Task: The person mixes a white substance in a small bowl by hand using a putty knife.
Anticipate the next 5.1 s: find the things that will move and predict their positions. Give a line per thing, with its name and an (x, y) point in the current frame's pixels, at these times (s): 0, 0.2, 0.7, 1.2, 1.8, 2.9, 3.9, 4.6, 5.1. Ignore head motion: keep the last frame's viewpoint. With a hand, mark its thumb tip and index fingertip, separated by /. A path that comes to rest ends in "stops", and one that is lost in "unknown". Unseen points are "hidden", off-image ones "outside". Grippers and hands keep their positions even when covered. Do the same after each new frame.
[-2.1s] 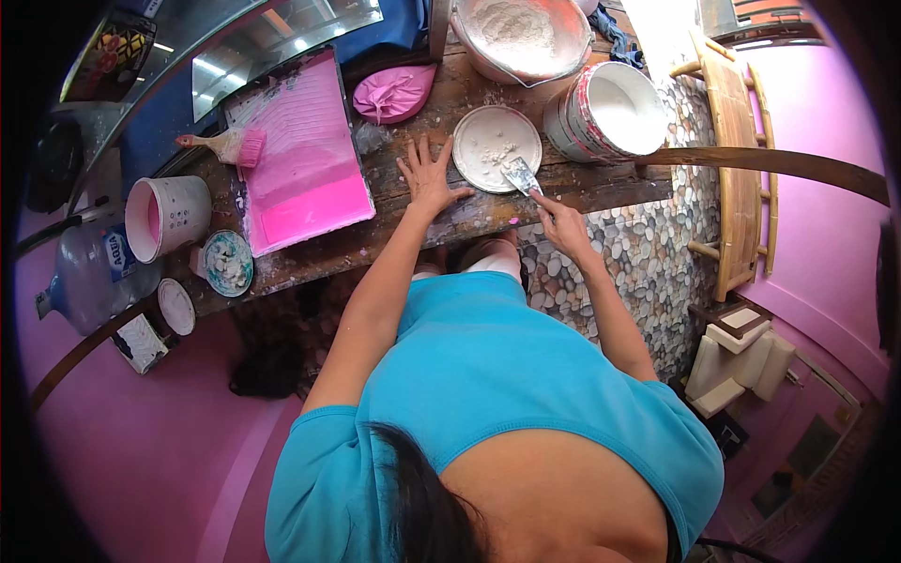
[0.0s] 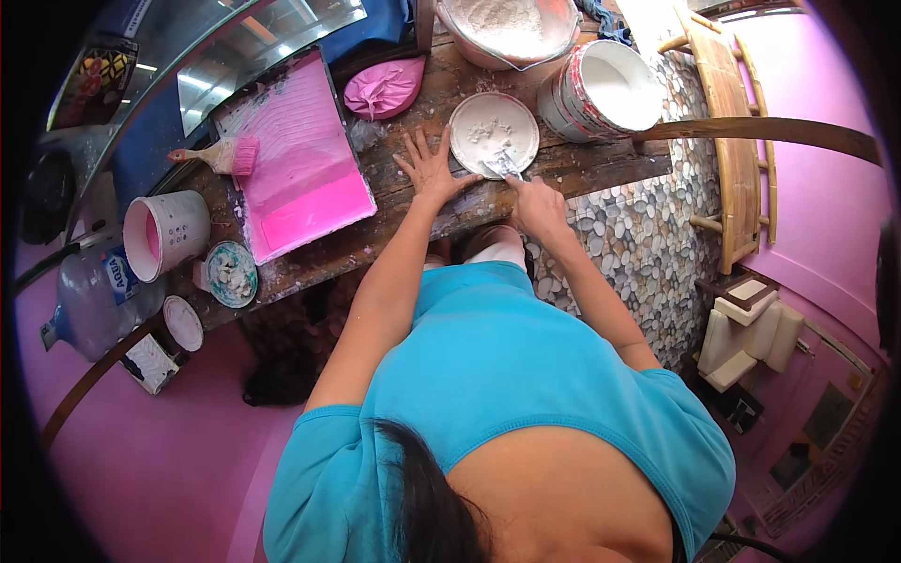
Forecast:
metal putty knife: (505, 170) (506, 174) (508, 132) (498, 129) (503, 135) (500, 144) (508, 150) (506, 140) (501, 145)
right hand: (520, 197)/(509, 177) (516, 205)/(507, 184) (517, 156)/(511, 139) (501, 154)/(501, 139) (504, 161)/(505, 140) (498, 172)/(498, 151) (509, 177)/(508, 158) (505, 174)/(507, 153) (498, 175)/(496, 151)

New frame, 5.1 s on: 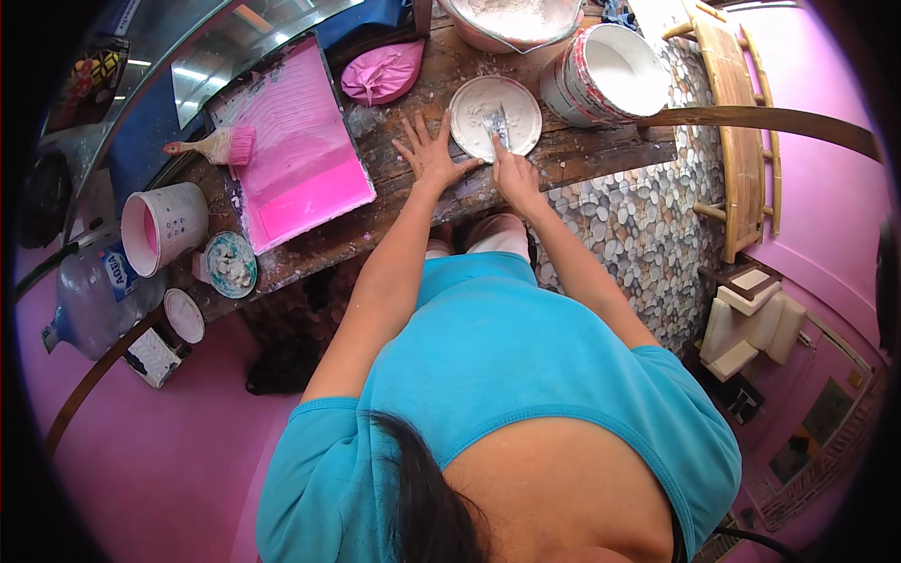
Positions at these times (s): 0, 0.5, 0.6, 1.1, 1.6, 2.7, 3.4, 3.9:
metal putty knife: (500, 131) (496, 128) (497, 132) (499, 126) (489, 124) (481, 126) (489, 127) (486, 139)

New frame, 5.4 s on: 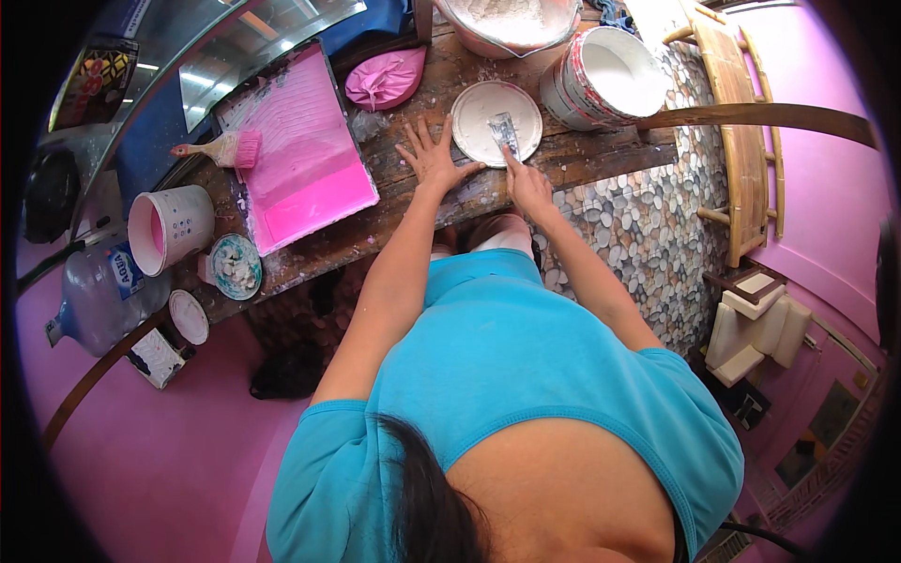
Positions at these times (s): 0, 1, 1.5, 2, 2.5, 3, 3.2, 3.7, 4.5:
metal putty knife: (505, 135) (514, 139) (505, 133) (545, 144) (546, 152) (539, 155) (531, 157) (502, 153) (484, 134)
right hand: (509, 173)/(506, 150) (514, 174)/(511, 151) (508, 163)/(505, 142) (570, 167)/(556, 152) (569, 176)/(553, 161) (564, 178)/(548, 166) (559, 180)/(540, 168) (531, 181)/(513, 164) (498, 162)/(491, 144)

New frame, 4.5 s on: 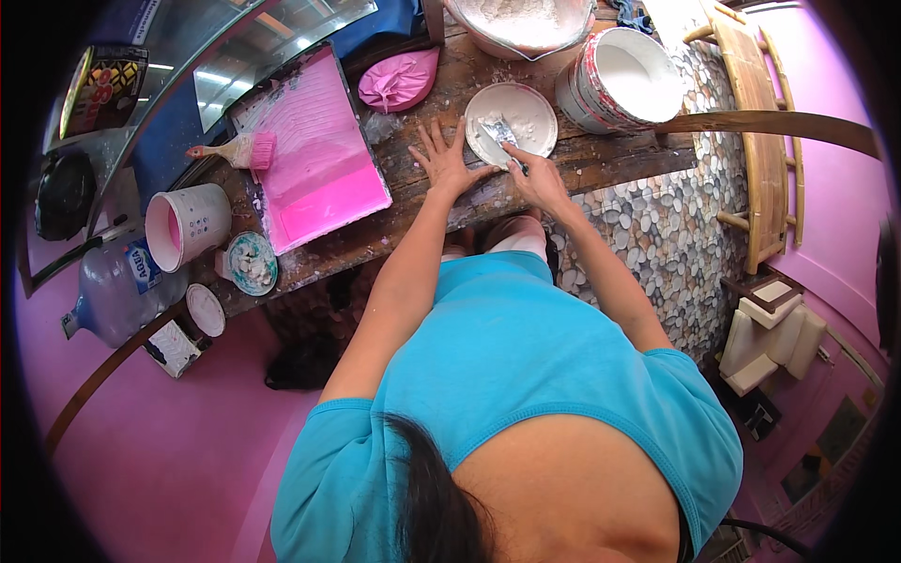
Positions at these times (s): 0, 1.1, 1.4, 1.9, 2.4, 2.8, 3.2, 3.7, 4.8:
metal putty knife: (501, 137) (492, 136) (491, 143) (490, 132) (509, 117) (532, 138) (533, 152) (522, 123) (522, 123)
right hand: (514, 165)/(508, 146) (499, 168)/(494, 149) (499, 179)/(494, 160) (496, 163)/(492, 142) (512, 143)/(510, 125) (541, 167)/(538, 151) (543, 179)/(537, 163) (530, 146)/(526, 131) (531, 142)/(527, 131)

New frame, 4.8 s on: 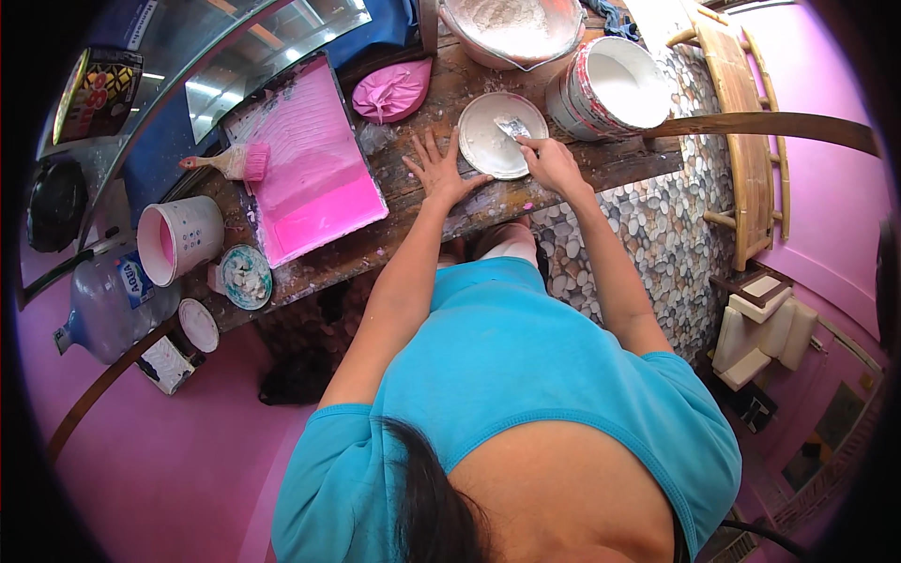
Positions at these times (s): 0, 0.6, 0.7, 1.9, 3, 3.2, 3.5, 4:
metal putty knife: (515, 132) (521, 143) (523, 150) (506, 131) (497, 119) (522, 135) (558, 167) (547, 157)
right hand: (525, 151)/(520, 140) (532, 157)/(523, 145) (535, 166)/(527, 153) (514, 146)/(508, 136) (510, 135)/(503, 126) (540, 152)/(536, 138) (578, 187)/(574, 172) (569, 179)/(560, 166)

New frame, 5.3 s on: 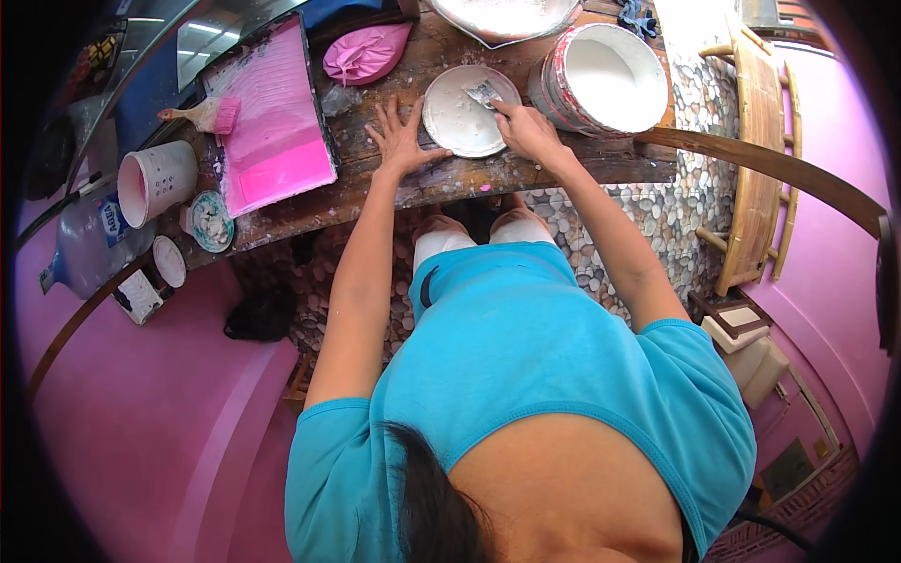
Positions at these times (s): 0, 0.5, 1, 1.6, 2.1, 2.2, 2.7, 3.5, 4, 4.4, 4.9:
metal putty knife: (489, 99) (485, 103) (485, 115) (482, 126) (480, 119) (484, 120) (479, 117) (477, 111) (484, 117) (486, 115) (476, 133)
right hand: (501, 117)/(497, 103) (488, 129)/(491, 108) (487, 140)/(490, 121) (487, 156)/(489, 138) (479, 151)/(483, 130) (481, 151)/(486, 130) (482, 141)/(485, 121) (486, 132)/(487, 115) (486, 148)/(489, 126) (488, 141)/(491, 121) (481, 158)/(481, 138)

